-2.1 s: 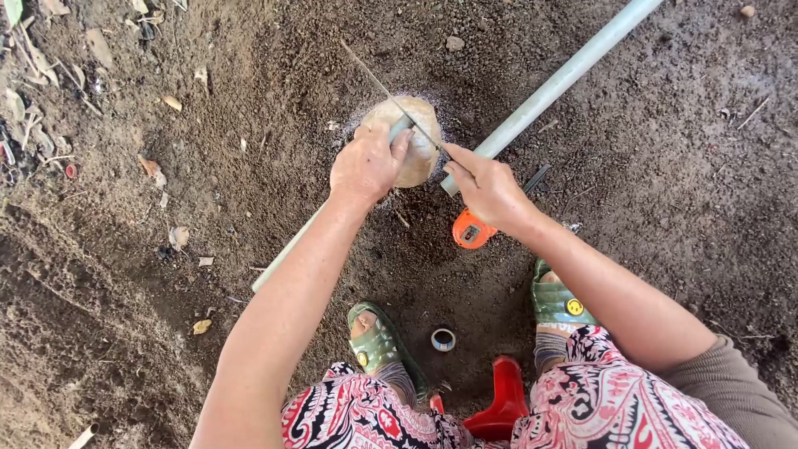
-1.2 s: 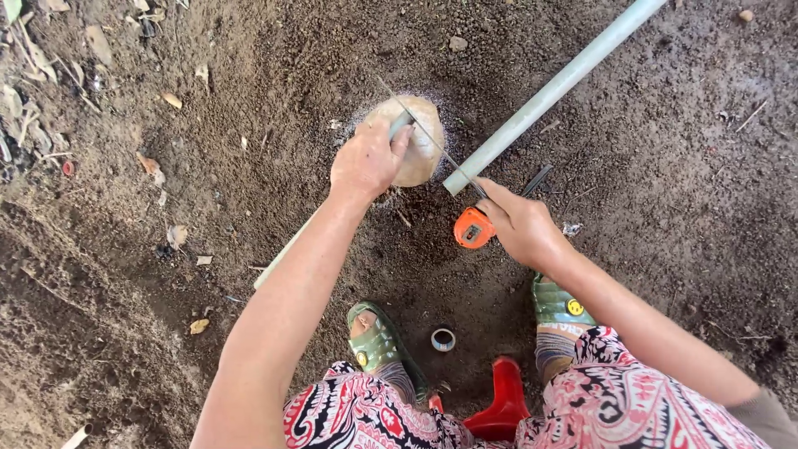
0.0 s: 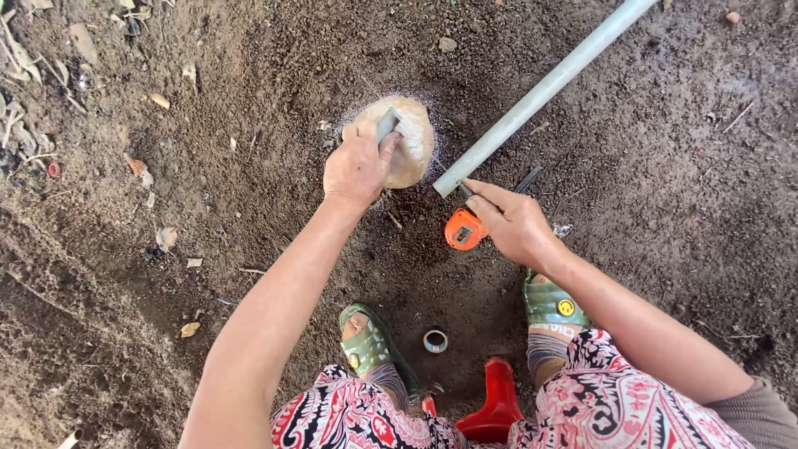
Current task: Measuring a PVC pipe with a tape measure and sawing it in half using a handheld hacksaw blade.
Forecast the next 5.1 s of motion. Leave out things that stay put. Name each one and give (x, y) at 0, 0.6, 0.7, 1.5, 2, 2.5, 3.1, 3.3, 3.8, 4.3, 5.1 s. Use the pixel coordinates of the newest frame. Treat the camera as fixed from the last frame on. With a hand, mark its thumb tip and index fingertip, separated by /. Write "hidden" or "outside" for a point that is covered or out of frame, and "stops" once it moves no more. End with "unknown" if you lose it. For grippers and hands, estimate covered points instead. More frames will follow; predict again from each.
thin hacksaw blade: (418, 138) (421, 138) (408, 124) (398, 132) (375, 99) (424, 146) (428, 151) (383, 106) (421, 146) (410, 132) (420, 144)
left hand: (403, 134)/(374, 138) (398, 136)/(378, 147) (402, 137)/(379, 145) (386, 122)/(372, 128) (409, 144)/(377, 148) (402, 141)/(380, 149) (400, 137)/(382, 147) (401, 136)/(384, 147) (398, 139)/(379, 148) (400, 142)/(377, 154) (398, 131)/(380, 144)
right hand: (473, 211)/(464, 190) (478, 207)/(467, 184) (463, 191)/(454, 171) (447, 205)/(442, 180) (432, 169)/(422, 147) (478, 209)/(474, 185) (478, 211)/(478, 188) (438, 164)/(438, 142) (474, 216)/(475, 191) (462, 202)/(460, 178) (471, 210)/(472, 189)

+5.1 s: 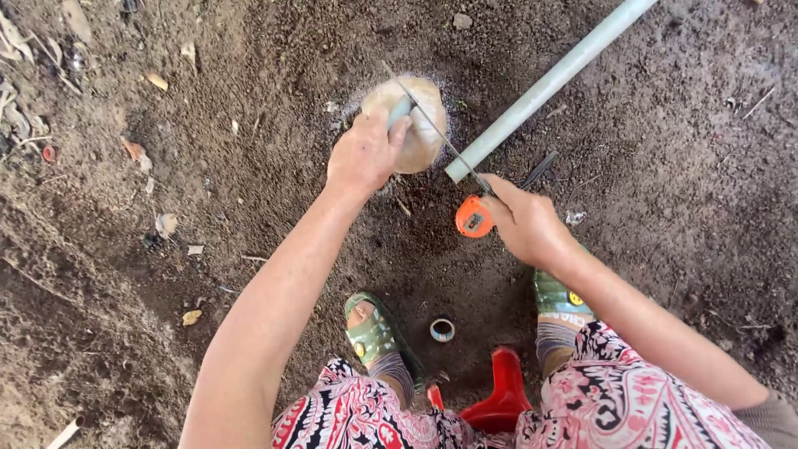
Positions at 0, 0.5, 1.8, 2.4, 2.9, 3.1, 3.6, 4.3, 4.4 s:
thin hacksaw blade: (436, 128) (432, 128) (448, 147) (449, 150) (448, 147) (444, 142) (401, 93) (398, 82) (422, 108)
shorter pale gray PVC pipe: (399, 112) (396, 110) (402, 116) (402, 121) (396, 119) (399, 121) (408, 120) (412, 122) (414, 123)
left hand: (416, 114)/(395, 128) (406, 119)/(382, 113) (414, 123)/(395, 133) (424, 129)/(391, 131) (409, 132)/(384, 137) (417, 134)/(389, 138) (435, 131)/(405, 130) stops
right hand: (489, 197)/(489, 176) (485, 198)/(481, 175) (506, 216)/(497, 196) (512, 214)/(507, 188) (511, 210)/(504, 188) (500, 196)/(496, 172) (457, 159)/(452, 129) (455, 149)/(451, 125) (475, 177)/(469, 157)

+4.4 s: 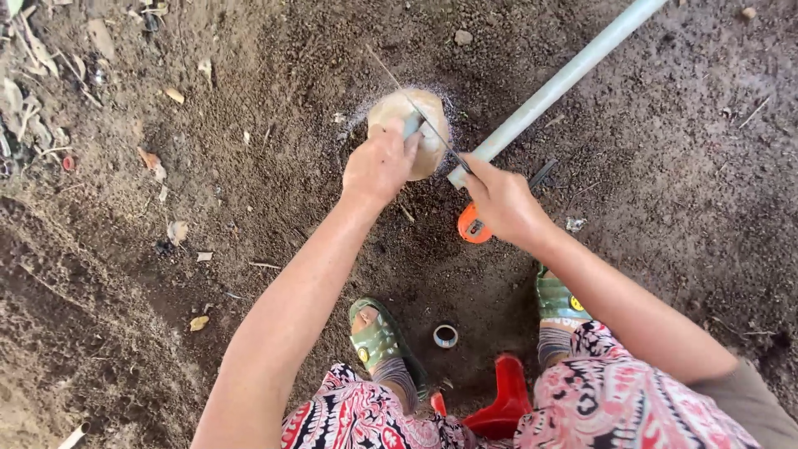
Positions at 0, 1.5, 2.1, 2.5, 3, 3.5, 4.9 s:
thin hacksaw blade: (419, 112) (435, 130) (439, 135) (437, 133) (411, 105) (427, 128) (394, 87)
shorter pale gray PVC pipe: (411, 126) (407, 122) (409, 123) (406, 120) (397, 116) (403, 124) (409, 128)
left hand: (429, 129)/(400, 135) (418, 126)/(398, 136) (426, 126)/(406, 136) (412, 122)/(397, 133) (410, 118)/(390, 123) (416, 124)/(398, 136) (418, 133)/(404, 157)
right hand: (471, 178)/(466, 159) (481, 205)/(481, 178) (486, 205)/(488, 186) (492, 191)/(479, 170) (466, 160)/(456, 138) (475, 202)/(470, 171) (448, 142)/(444, 117)

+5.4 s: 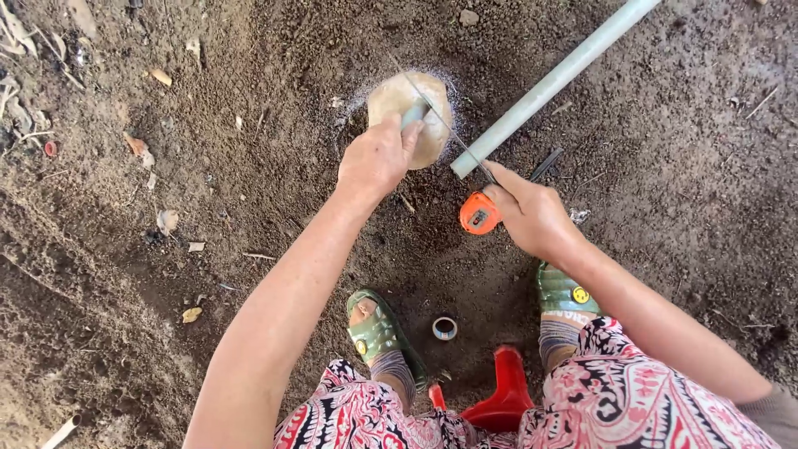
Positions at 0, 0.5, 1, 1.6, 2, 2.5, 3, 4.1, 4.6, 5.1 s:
thin hacksaw blade: (441, 120) (453, 140) (405, 78) (451, 133) (404, 78) (433, 111) (428, 105) (401, 75) (442, 124) (438, 119)
left hand: (422, 120)/(403, 142) (420, 122)/(405, 144) (423, 119)/(403, 143) (420, 116)/(402, 136) (417, 122)/(399, 139) (420, 122)/(401, 143) (419, 118)/(403, 139) (416, 110)/(405, 128) (414, 123)/(400, 124) (404, 132)/(393, 150)
right hand: (494, 192)/(487, 162) (494, 208)/(494, 182) (459, 157)/(453, 123) (514, 192)/(503, 172) (464, 152)/(454, 128) (496, 176)/(486, 156) (482, 173)/(479, 151) (455, 134)/(449, 113) (503, 186)/(496, 166) (493, 190)/(488, 163)

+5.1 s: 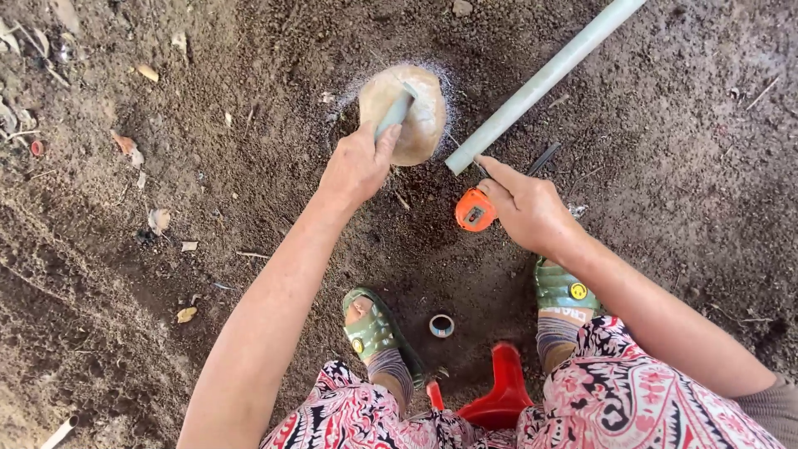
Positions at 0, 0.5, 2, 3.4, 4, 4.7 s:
thin hacksaw blade: (431, 112) (409, 92) (433, 115) (393, 72) (402, 83) (390, 82)
shorter pale gray PVC pipe: (393, 115) (386, 106) (390, 113) (392, 115) (393, 116) (377, 106)
left hand: (397, 127)/(386, 145) (394, 122)/(379, 139) (396, 121)/(385, 132) (398, 127)/(385, 129) (400, 133)/(383, 130) (387, 123)/(370, 137)
right hand: (489, 186)/(484, 158) (469, 162)/(464, 135) (487, 184)/(482, 158) (449, 136)/(446, 105) (467, 153)/(460, 126) (448, 154)/(445, 124)

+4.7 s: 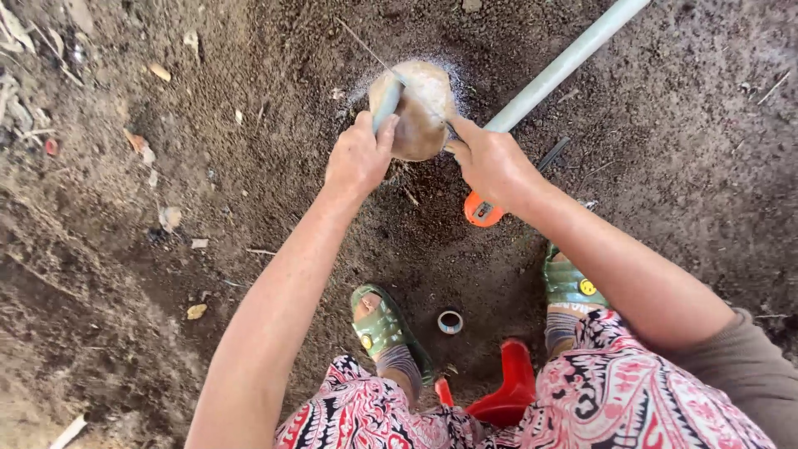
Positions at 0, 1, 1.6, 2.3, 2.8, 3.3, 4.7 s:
thin hacksaw blade: (399, 79) (408, 65) (405, 67) (411, 71) (404, 70) (404, 72) (442, 106)
shorter pale gray PVC pipe: (387, 104) (413, 118) stops
left hand: (396, 120)/(379, 134) (416, 130)/(401, 143) (418, 130)/(401, 141) (414, 130)/(400, 136) (415, 128)/(400, 130) (412, 130)/(399, 132) (413, 127)/(401, 140)
right hand: (457, 149)/(454, 120) (463, 134)/(453, 110) (463, 133)/(452, 107) (470, 143)/(463, 116) (465, 129)/(455, 105) (464, 132)/(456, 107) (492, 168)/(485, 139)

